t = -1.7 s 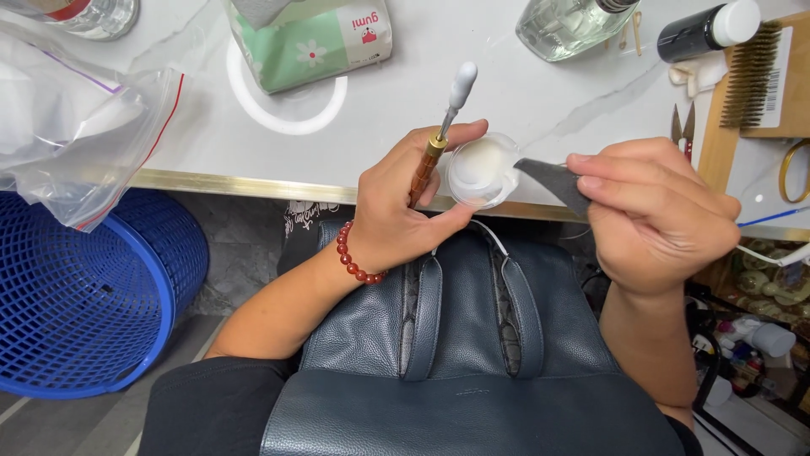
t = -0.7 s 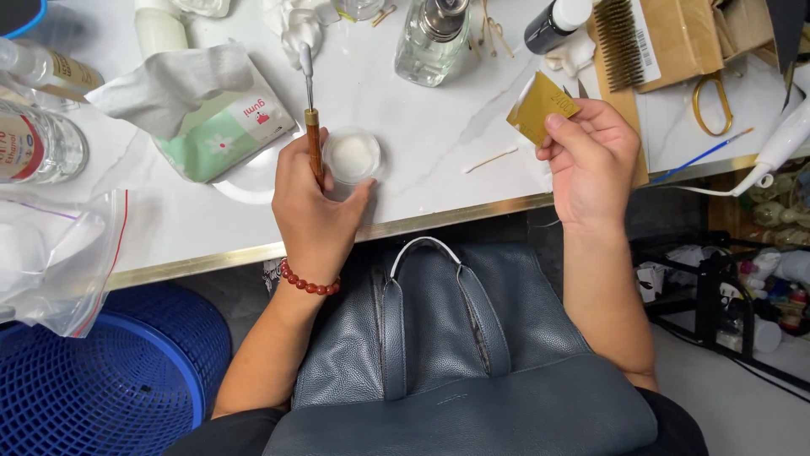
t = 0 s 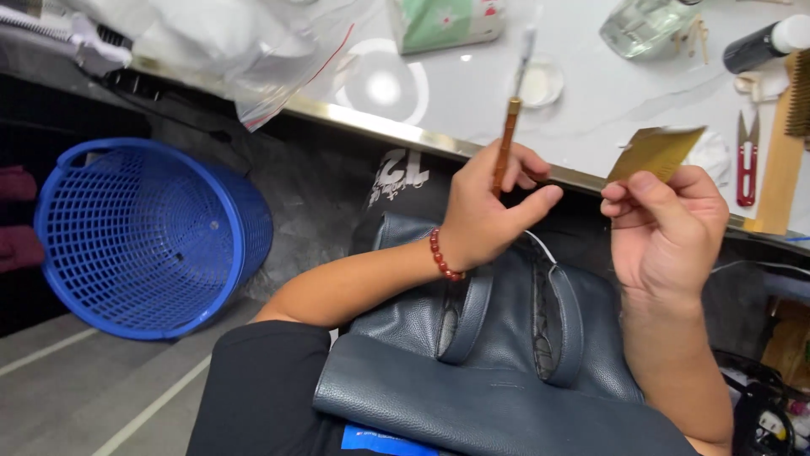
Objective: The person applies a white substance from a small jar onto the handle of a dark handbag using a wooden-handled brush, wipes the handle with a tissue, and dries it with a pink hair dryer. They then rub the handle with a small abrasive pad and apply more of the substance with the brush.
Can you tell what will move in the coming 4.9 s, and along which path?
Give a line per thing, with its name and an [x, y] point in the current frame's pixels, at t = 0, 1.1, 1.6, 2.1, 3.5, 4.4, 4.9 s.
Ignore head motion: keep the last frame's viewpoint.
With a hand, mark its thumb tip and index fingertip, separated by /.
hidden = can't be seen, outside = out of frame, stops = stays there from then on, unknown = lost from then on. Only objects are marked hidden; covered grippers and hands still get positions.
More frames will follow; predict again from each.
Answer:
wooden-handled applicator brush: [513, 111] [495, 116] [513, 118] [526, 104] [440, 74] [434, 75] [432, 76]
gold sandpaper piece: [654, 155] [581, 171] [594, 174] [597, 182] [529, 117] stops
crumpled white tissue: [711, 156] [711, 156] [716, 159] [659, 168] [671, 126] [563, 164] [593, 173]
left hand: [552, 192]/[534, 164] [547, 193]/[507, 187] [557, 191]/[520, 183] [561, 194]/[523, 179] [509, 147]/[470, 145] [504, 145]/[464, 145] [504, 144]/[463, 146]
right hand: [642, 176]/[647, 178] [603, 201]/[616, 177] [711, 171]/[757, 152] [682, 179]/[684, 160] [693, 140]/[701, 124] [581, 174]/[564, 154] [590, 181]/[588, 171]

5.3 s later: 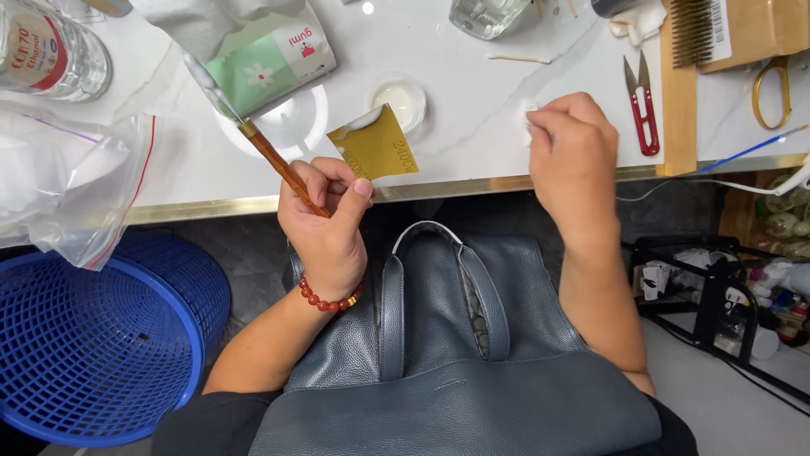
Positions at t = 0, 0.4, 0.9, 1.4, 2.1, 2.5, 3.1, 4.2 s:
wooden-handled applicator brush: [257, 138] [257, 139] [262, 141] [274, 142] [264, 150] [313, 135] [327, 142] [217, 132]
gold sandpaper piece: [373, 144] [377, 146] [384, 149] [396, 152] [386, 158] [424, 173] [442, 171] [351, 172]
crumpled white tissue: [530, 122] [498, 140] [515, 144] [489, 157] [453, 161] [476, 160] [457, 181] [379, 167]
left hand: [362, 182]/[321, 196] [364, 183]/[324, 197] [370, 187]/[330, 201] [381, 191]/[339, 204] [373, 194]/[330, 208] [398, 203]/[356, 208] [412, 210]/[370, 216] [365, 185]/[305, 190]
right hand: [538, 125]/[534, 113] [496, 152]/[482, 141] [513, 156]/[501, 145] [502, 156]/[492, 145] [463, 152]/[454, 141] [502, 162]/[489, 138] [461, 184]/[479, 155] [485, 304]/[455, 301]

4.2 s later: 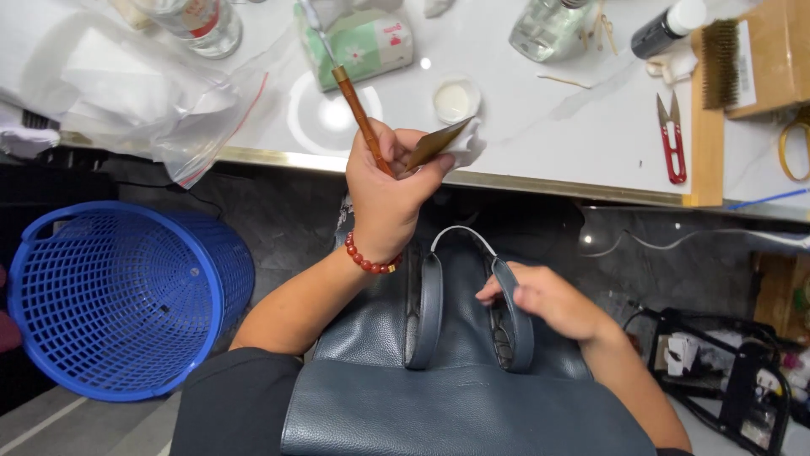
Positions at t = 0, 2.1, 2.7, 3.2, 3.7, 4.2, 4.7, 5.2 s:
wooden-handled applicator brush: [346, 86] outside outside [221, 189] [418, 190] [429, 172] [412, 181] [418, 239]
gold sandpaper piece: [437, 143] outside hidden hidden hidden hidden hidden hidden
crumpled white tissue: [461, 143] outside hidden hidden hidden hidden hidden hidden
dark leather handbag: [462, 361] hidden [276, 349] [428, 388] [501, 373] [503, 345] [498, 347] [486, 355]
left hand: [444, 158]/[396, 150] outside [30, 271]/[13, 281] [303, 228]/[270, 235] [461, 250]/[430, 248] [468, 235]/[431, 228] [448, 242]/[419, 235] [441, 347]/[410, 294]

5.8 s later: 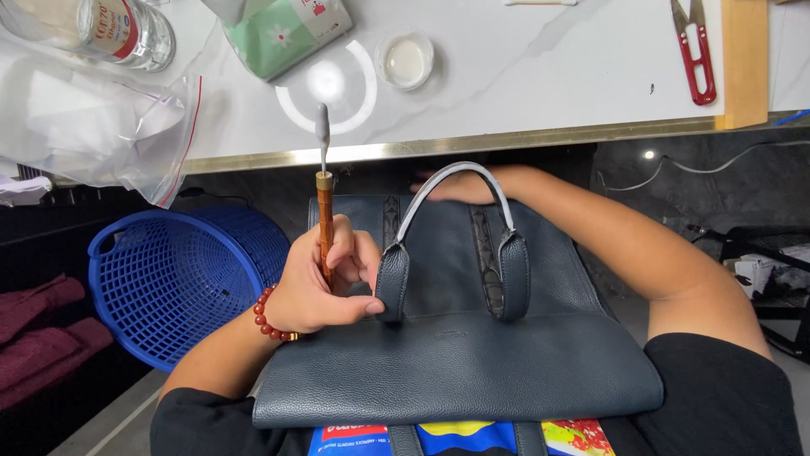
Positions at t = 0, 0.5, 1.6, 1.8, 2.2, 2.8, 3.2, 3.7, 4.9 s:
wooden-handled applicator brush: [324, 194] [337, 192] [352, 209] [351, 212] [357, 217] [359, 216] [353, 211] [354, 211] [394, 175]
dark leather handbag: [453, 314] [449, 318] [441, 315] [437, 313] [429, 308] [429, 311] [434, 313] [431, 316] [454, 306]
left hand: [374, 311]/[335, 263] [381, 300]/[342, 257] [387, 304]/[354, 266] [386, 307]/[352, 270] [388, 316]/[352, 277] [388, 317]/[355, 278] [390, 309]/[354, 271] [388, 305]/[351, 270] [399, 219]/[403, 235]
right hand: [431, 209]/[410, 201] [455, 209]/[453, 190] [530, 291]/[498, 290] [528, 289]/[500, 293] [527, 280]/[508, 301] [533, 295]/[507, 305] [533, 303]/[504, 305] [533, 304]/[501, 305] [439, 315]/[442, 311]

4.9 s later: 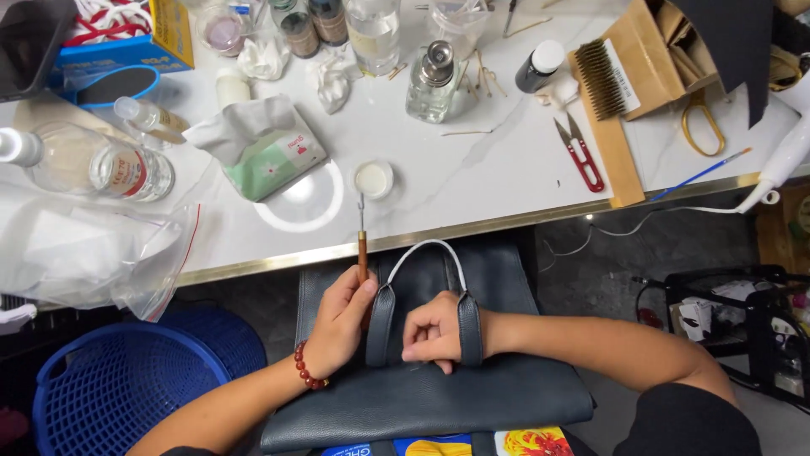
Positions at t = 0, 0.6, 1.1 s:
wooden-handled applicator brush: [362, 246] [383, 265] [394, 295]
left hand: [370, 281]/[374, 295] [380, 303]/[386, 304] [386, 326]/[395, 309]
right hand: [413, 363]/[415, 360] [391, 315]/[380, 283] [403, 306]/[388, 300]

